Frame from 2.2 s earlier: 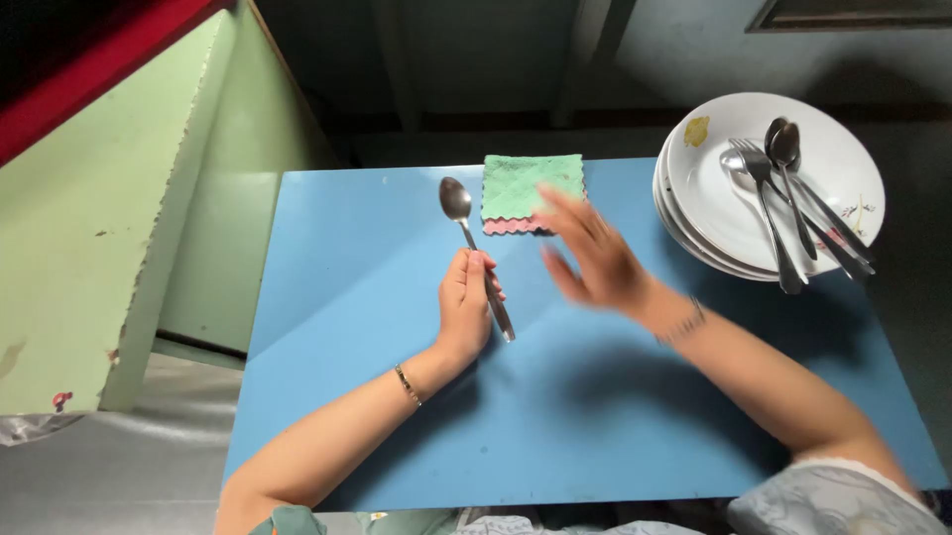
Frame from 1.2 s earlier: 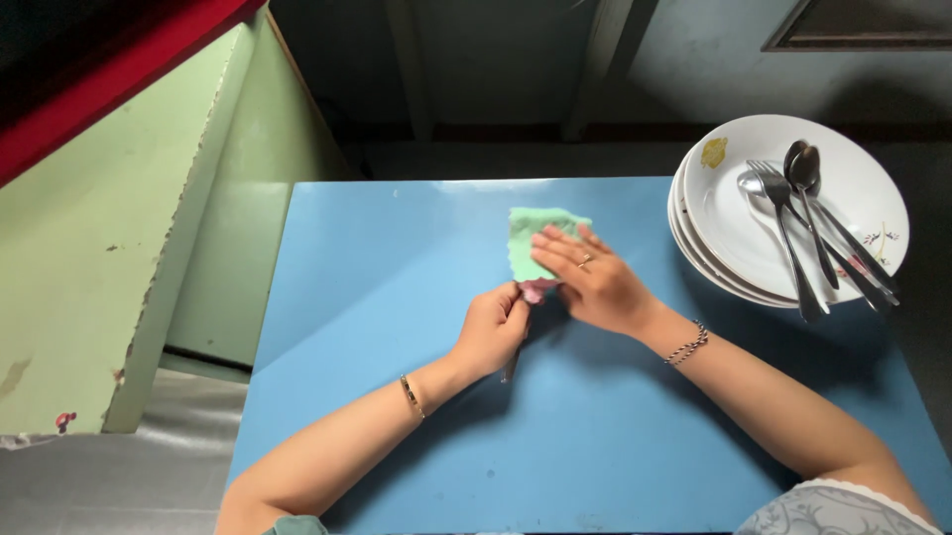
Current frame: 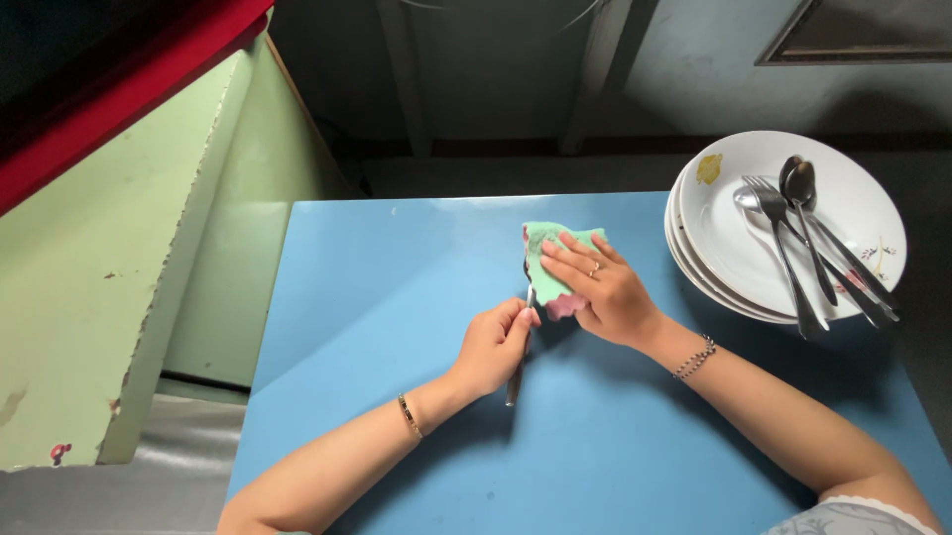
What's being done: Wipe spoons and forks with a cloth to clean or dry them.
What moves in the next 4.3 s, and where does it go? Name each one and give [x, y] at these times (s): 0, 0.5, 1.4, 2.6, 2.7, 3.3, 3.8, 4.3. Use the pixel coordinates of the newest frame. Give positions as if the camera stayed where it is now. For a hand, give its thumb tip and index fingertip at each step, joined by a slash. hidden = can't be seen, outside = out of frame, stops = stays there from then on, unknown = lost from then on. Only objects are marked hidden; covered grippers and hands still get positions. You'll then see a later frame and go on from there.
green and pink cloth: [561, 266] [551, 289] [568, 263] [572, 273] [562, 285] [611, 246] [568, 263] [560, 279]
right hand: [574, 288]/[543, 259] [552, 319]/[531, 292] [553, 301]/[546, 267] [554, 301]/[547, 279] [543, 310]/[536, 291] [613, 237]/[604, 255] [570, 286]/[558, 248] [549, 330]/[536, 288]

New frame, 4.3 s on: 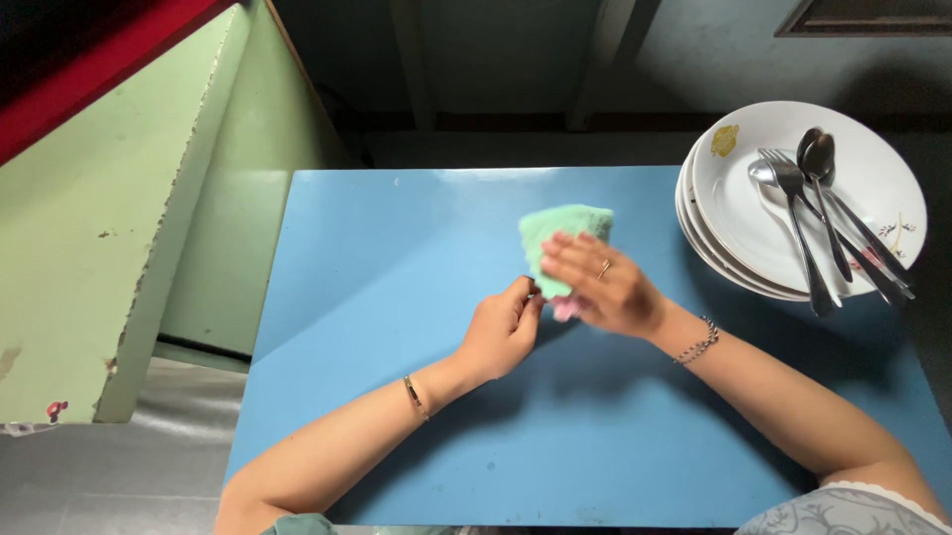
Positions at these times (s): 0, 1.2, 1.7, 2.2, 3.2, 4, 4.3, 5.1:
left hand: [535, 299]/[543, 303] [526, 300]/[544, 304] [537, 301]/[543, 314] [537, 299]/[549, 305] [535, 300]/[550, 301] [535, 298]/[547, 304] [533, 294]/[547, 304] [534, 299]/[539, 253]
right hand: [551, 302]/[539, 259] [551, 350]/[531, 257] [552, 336]/[543, 251] [570, 290]/[556, 224] [548, 285]/[541, 260] [555, 270]/[553, 247] [558, 265]/[553, 243] [550, 267]/[549, 247]

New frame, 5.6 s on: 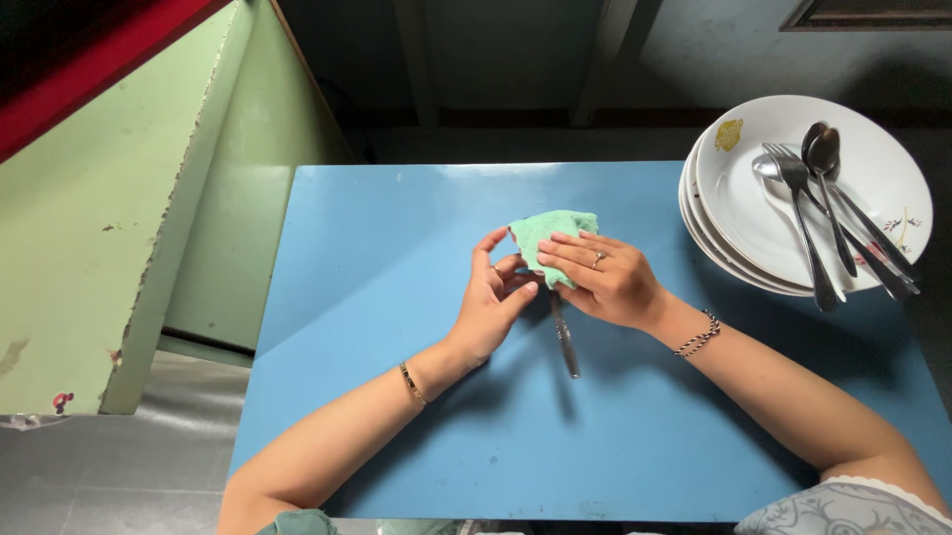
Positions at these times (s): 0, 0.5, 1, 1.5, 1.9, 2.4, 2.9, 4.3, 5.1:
long-handled metal spoon: [553, 300] [536, 304] [536, 305] [533, 300] [537, 296] [521, 294] [514, 292] [516, 290] [524, 295]
green and pink cloth: [552, 244] [548, 252] [542, 264] [542, 268] [546, 278] [541, 279] [541, 297] [553, 315] [555, 275]
left hand: [533, 287]/[505, 227] [528, 281]/[540, 251] [495, 250]/[536, 235] [471, 229]/[533, 230] [473, 226]/[528, 231] [512, 234]/[515, 239] [507, 233]/[514, 235] [503, 233]/[510, 236] [505, 238]/[509, 243]
right hand: [549, 277]/[542, 259] [542, 290]/[534, 260] [562, 284]/[523, 263] [556, 299]/[519, 280] [541, 320]/[523, 299] [540, 319]/[517, 295] [536, 350]/[505, 326] [549, 353]/[510, 337] [538, 308]/[517, 279]

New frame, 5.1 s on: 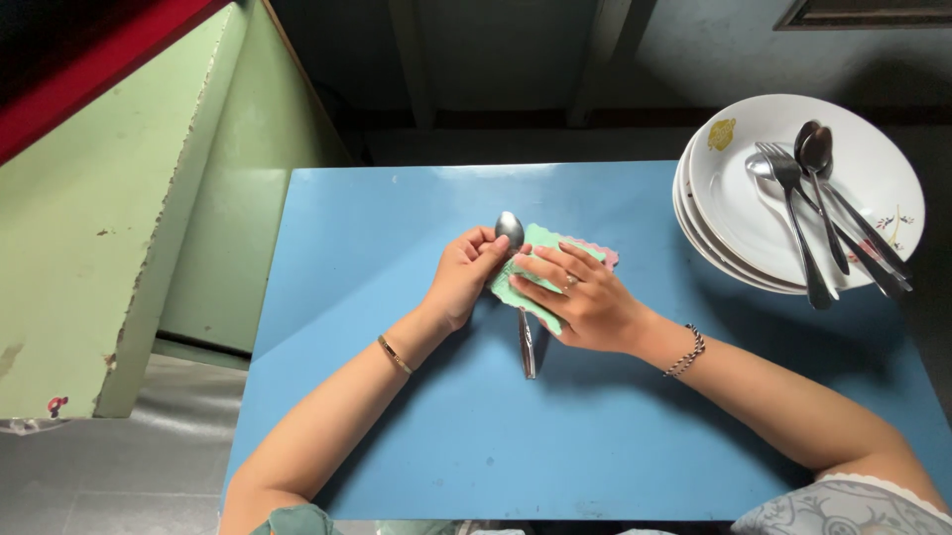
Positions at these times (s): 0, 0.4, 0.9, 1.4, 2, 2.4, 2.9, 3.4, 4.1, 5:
green and pink cloth: [549, 275] [548, 298] [546, 293] [543, 287] [546, 279] [543, 312] [548, 319] [549, 273] [554, 256] [559, 247]
left hand: [500, 239]/[503, 244] [504, 236]/[508, 240] [505, 236]/[508, 241] [497, 233]/[502, 237] [501, 240]/[505, 242] [496, 235]/[503, 232] [495, 237]/[502, 234] [502, 245]/[504, 246] [546, 324]/[537, 244] [528, 318]/[546, 261]
right hand: [532, 308]/[511, 279] [544, 331]/[504, 314] [551, 316]/[503, 297] [550, 316]/[501, 307] [534, 321]/[506, 296] [534, 358]/[503, 340] [541, 371]/[508, 355] [546, 304]/[509, 285] [552, 263]/[534, 239] [550, 272]/[530, 252]

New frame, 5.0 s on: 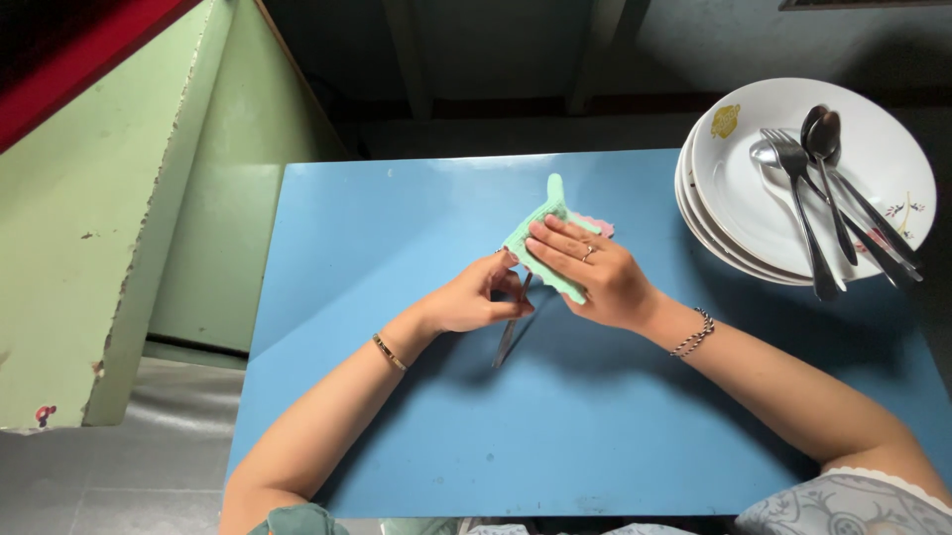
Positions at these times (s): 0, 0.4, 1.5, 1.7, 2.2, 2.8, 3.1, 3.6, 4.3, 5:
long-handled metal spoon: [527, 284] [527, 285] [507, 260] [505, 265] [502, 268] [517, 274] [517, 282] [524, 295] stops
green and pink cloth: [556, 242] [559, 238] [614, 188] [583, 225] [579, 228] [576, 230] [575, 227] [571, 227] [585, 221] [580, 235]
left hand: [527, 313]/[544, 255] [522, 299]/[540, 246] [516, 258]/[524, 229] [515, 261]/[520, 238] [514, 266]/[525, 232] [532, 281]/[530, 226] [526, 292]/[530, 230] [530, 286]/[534, 258] [532, 289]/[538, 248] [529, 283]/[534, 242]
right hand: [547, 268]/[527, 247] [550, 258]/[533, 233] [616, 193]/[621, 176] [570, 242]/[539, 214] [581, 263]/[527, 223] [577, 269]/[525, 229] [572, 265]/[525, 229] [574, 259]/[523, 228] [576, 256]/[537, 212] [568, 276]/[520, 234]

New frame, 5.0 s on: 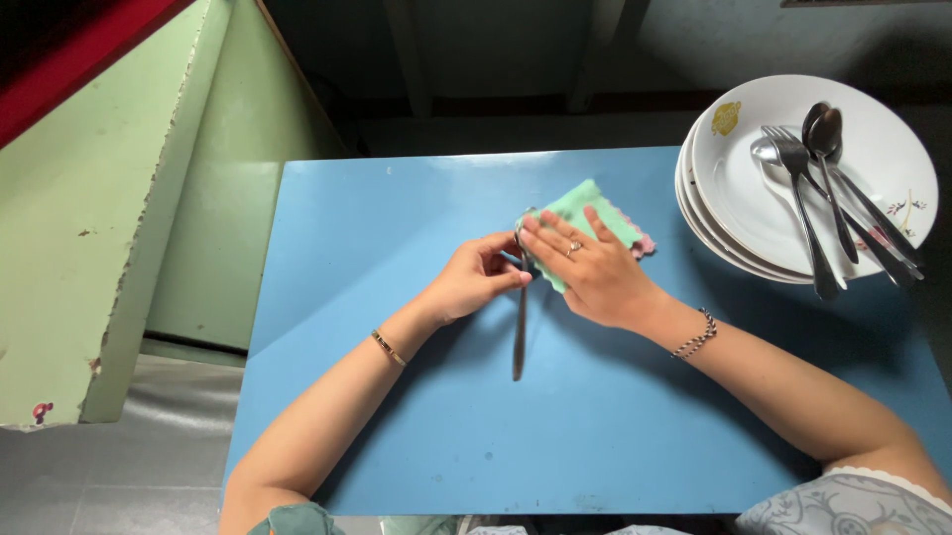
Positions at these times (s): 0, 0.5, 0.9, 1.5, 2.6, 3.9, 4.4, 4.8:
right hand: [569, 273]/[521, 231] [558, 282]/[509, 240] [572, 269]/[522, 228] [569, 268]/[519, 233] [563, 291]/[519, 246] [560, 294]/[515, 250] [563, 280]/[517, 242] [566, 282]/[517, 244]

